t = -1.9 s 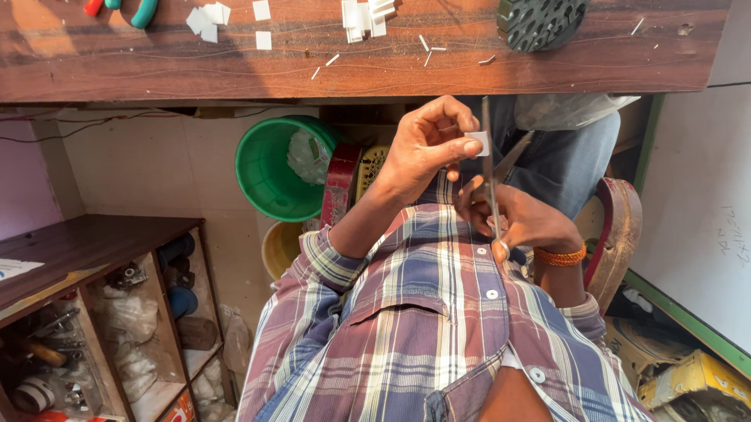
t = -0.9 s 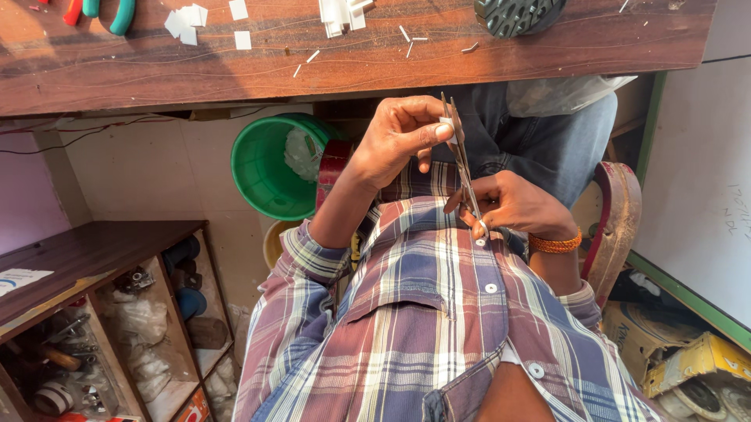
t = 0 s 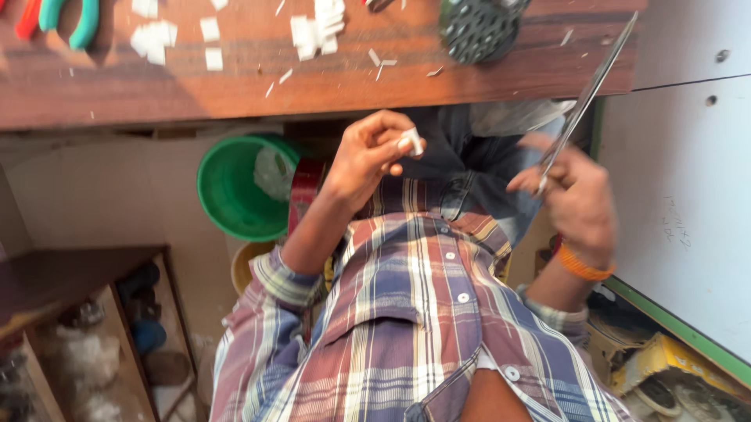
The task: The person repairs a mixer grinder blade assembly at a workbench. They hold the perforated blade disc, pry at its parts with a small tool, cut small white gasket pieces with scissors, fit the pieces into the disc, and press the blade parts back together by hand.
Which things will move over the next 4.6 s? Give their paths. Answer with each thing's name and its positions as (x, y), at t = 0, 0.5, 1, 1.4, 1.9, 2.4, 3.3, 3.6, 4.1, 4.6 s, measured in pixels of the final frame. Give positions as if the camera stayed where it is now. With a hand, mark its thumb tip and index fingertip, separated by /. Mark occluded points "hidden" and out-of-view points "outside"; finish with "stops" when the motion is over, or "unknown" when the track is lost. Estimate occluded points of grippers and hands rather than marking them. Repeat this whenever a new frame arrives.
steel scissors: (575, 117) (591, 29) stops
perforated metal disc with shaft: (481, 21) (481, 21) (481, 21) (481, 21) (481, 21) (481, 21) outside outside (478, 13) (478, 13)
small white gasket piece: (412, 142) (424, 151) (440, 149) (458, 162) (459, 161) (507, 109) outside outside hidden hidden
left hand: (407, 142)/(410, 129) (423, 151)/(414, 108) (434, 151)/(425, 101) (451, 177)/(472, 141) (464, 162)/(446, 158) (480, 129)/(491, 117) (476, 25)/outside (477, 29)/outside (392, 14)/outside outside
right hand: (530, 180)/(526, 141) (537, 117)/(535, 107) (445, 151)/(454, 140) (465, 157)/(467, 154) (456, 178)/(470, 166) (516, 112)/(518, 120) outside outside (561, 2)/outside (592, 73)/(578, 75)

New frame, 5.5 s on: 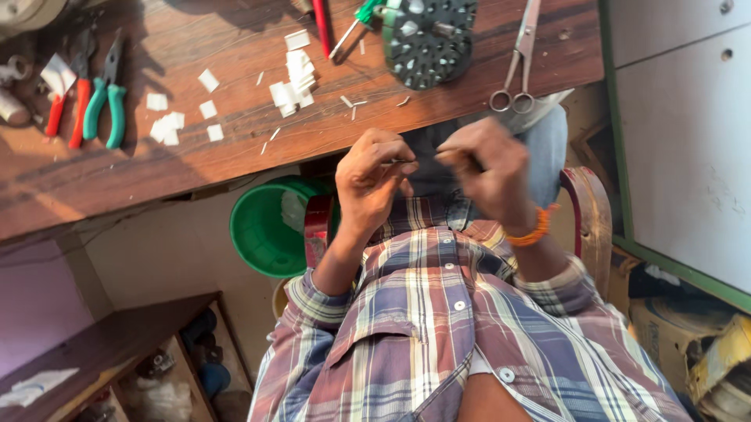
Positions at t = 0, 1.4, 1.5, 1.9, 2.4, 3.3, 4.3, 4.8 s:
steel scissors: (524, 45) (440, 185) (439, 184) (433, 188) (436, 194) (525, 24) stops
small white gasket piece: (422, 158) (425, 148) (423, 146) (415, 154) (410, 158) (437, 163) (457, 170) (463, 127)
left hand: (408, 165)/(406, 156) (424, 152)/(432, 139) (422, 151)/(430, 137) (415, 157)/(419, 150) (414, 159)/(416, 155) (429, 162)/(424, 160) (462, 189)/(449, 177) (445, 131)/(453, 130)
right hand: (441, 146)/(447, 142) (443, 259)/(417, 228) (444, 262)/(415, 222) (446, 256)/(425, 235) (458, 258)/(443, 240) (511, 108)/(507, 95) (467, 163)/(467, 160) (467, 131)/(474, 132)

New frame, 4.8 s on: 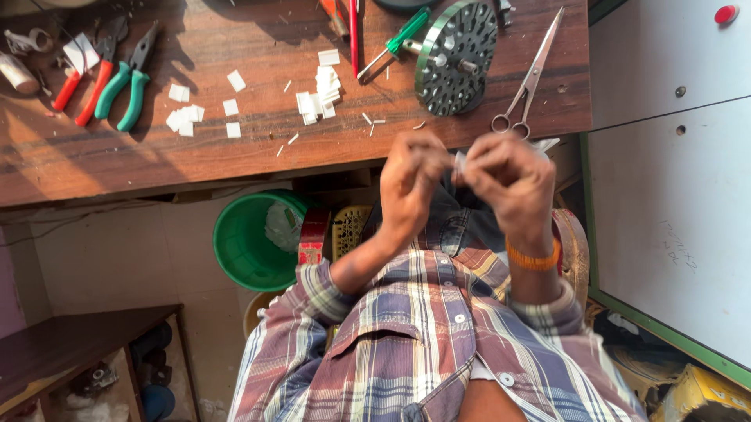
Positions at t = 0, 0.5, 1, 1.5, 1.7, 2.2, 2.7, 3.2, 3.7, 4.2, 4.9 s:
steel scissors: (530, 81) (530, 81) (530, 81) (530, 81) (530, 81) (530, 81) (530, 81) (530, 81) (530, 81) (511, 88) (574, 155)
perforated metal disc with shaft: (455, 57) (456, 40) (455, 58) (451, 65) (451, 67) (440, 87) (429, 88) stops
left hand: (443, 165)/(450, 165) (434, 104)/(416, 58) (447, 109)/(416, 61) (433, 74)/(409, 39) (431, 69)/(412, 30) (416, 51)/(398, 44) (317, 46)/(309, 36) (262, 92)/(281, 54) (310, 162)/(275, 125) (305, 161)/(306, 157) (382, 187)/(384, 180)
right hand: (463, 166)/(470, 168) (439, 79)/(444, 75) (461, 77)/(474, 62) (486, 95)/(488, 90) (481, 94)/(486, 90) (485, 98)/(486, 93) (496, 94)/(497, 91) (493, 96)/(496, 97) (497, 104)/(499, 101) (487, 137)/(485, 128) (529, 172)/(536, 159)

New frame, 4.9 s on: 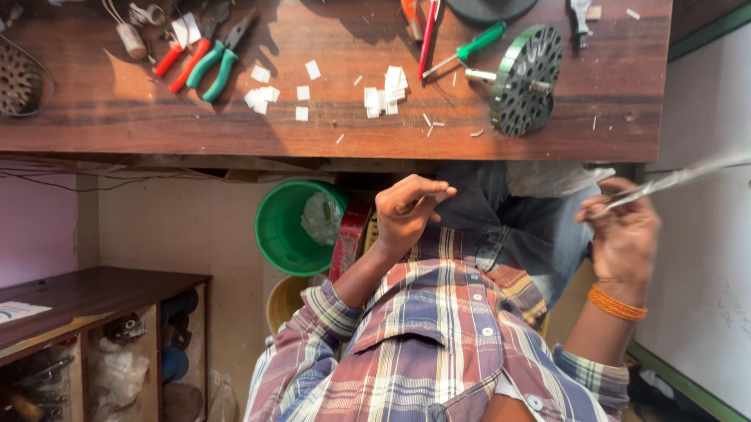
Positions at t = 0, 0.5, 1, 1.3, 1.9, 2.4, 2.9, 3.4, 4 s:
steel scissors: (657, 186) (481, 229) (468, 237) (468, 231) (467, 230) (465, 230) (451, 238) (451, 244) (619, 112)
small white gasket piece: hidden (447, 197) (455, 203) (455, 201) (454, 197) (452, 197) (436, 205) (435, 213) (451, 207)
left hand: (441, 192)/(445, 185) (456, 206)/(453, 172) (454, 206)/(449, 166) (452, 202)/(460, 192) (452, 198)/(461, 188) (452, 196)/(461, 187) (434, 206)/(435, 201) (436, 213)/(437, 211) (447, 205)/(450, 196)
right hand: (595, 200)/(605, 189) (475, 307)/(438, 264) (460, 318)/(434, 279) (456, 308)/(434, 275) (459, 300)/(436, 261) (457, 299)/(436, 261) (456, 304)/(440, 285) (466, 311)/(455, 295) (613, 157)/(646, 144)

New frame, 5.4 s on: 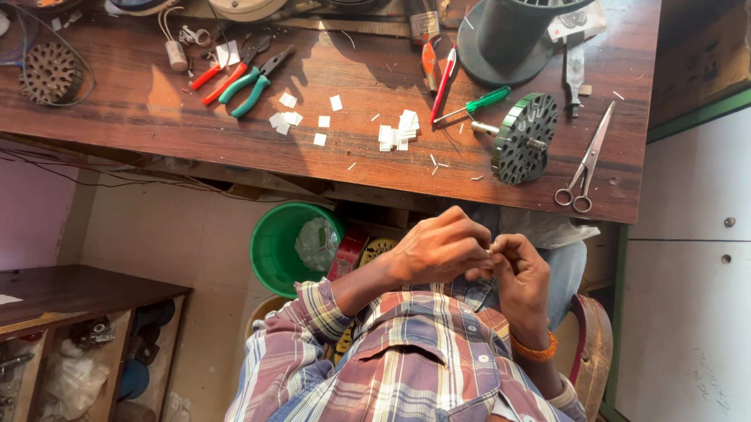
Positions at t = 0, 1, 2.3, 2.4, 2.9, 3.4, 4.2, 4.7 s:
steel scissors: (589, 162) (589, 162) (589, 162) (589, 162) (589, 162) (589, 162) (589, 162) (589, 201)
small white gasket piece: (490, 249) (522, 159) hidden hidden hidden hidden hidden hidden
small white gasket piece: hidden hidden (386, 137) (381, 137) (364, 172) (392, 198) (457, 243) (459, 248)
left hand: (486, 266)/(481, 255) (504, 176)/(493, 133) (357, 148)/(379, 129) (359, 151)/(374, 132) (378, 195)/(365, 168) (395, 204)/(389, 198) (448, 242)/(450, 241) (457, 248)/(454, 238)
right hand: (496, 249)/(492, 246) (523, 163)/(532, 161) (534, 174)/(536, 172) (540, 178)/(540, 176) (542, 208)/(545, 210) (477, 230)/(465, 224) (470, 239)/(478, 236) (574, 240)/(605, 219)

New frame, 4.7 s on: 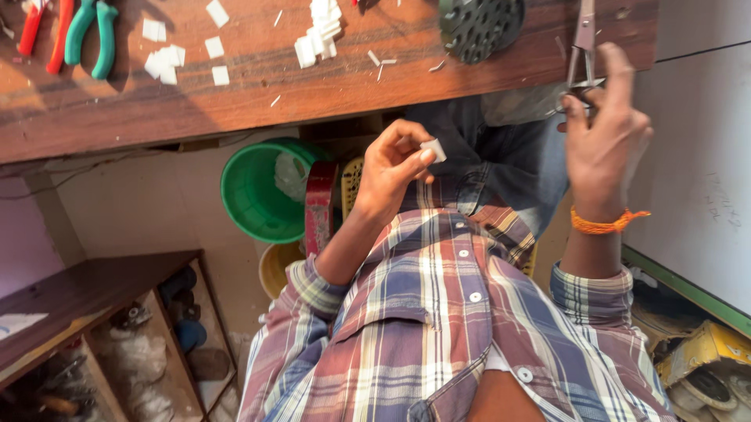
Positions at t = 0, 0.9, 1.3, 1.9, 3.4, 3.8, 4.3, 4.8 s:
steel scissors: (583, 41) (452, 178) (449, 179) (568, 113) outside stops
perforated metal disc with shaft: (481, 20) (481, 20) (481, 20) (481, 20) (481, 20) (481, 20) (481, 20) outside
small white gasket piece: (433, 151) (437, 139) (432, 142) (442, 131) (486, 149) (484, 154) (529, 97) (470, 18)
left hand: (431, 152)/(425, 140) (437, 138)/(444, 128) (432, 142)/(437, 137) (435, 133)/(441, 123) (482, 178)/(484, 160) (485, 154)/(467, 158) (457, 106)/(458, 92) (470, 32)/outside
right hand: (568, 99)/(606, 61) (457, 260)/(427, 216) (455, 250)/(438, 228) (518, 193)/(515, 146) (494, 143)/(494, 140) (486, 161)/(497, 149) (538, 104)/(541, 112) (482, 14)/(486, 11)

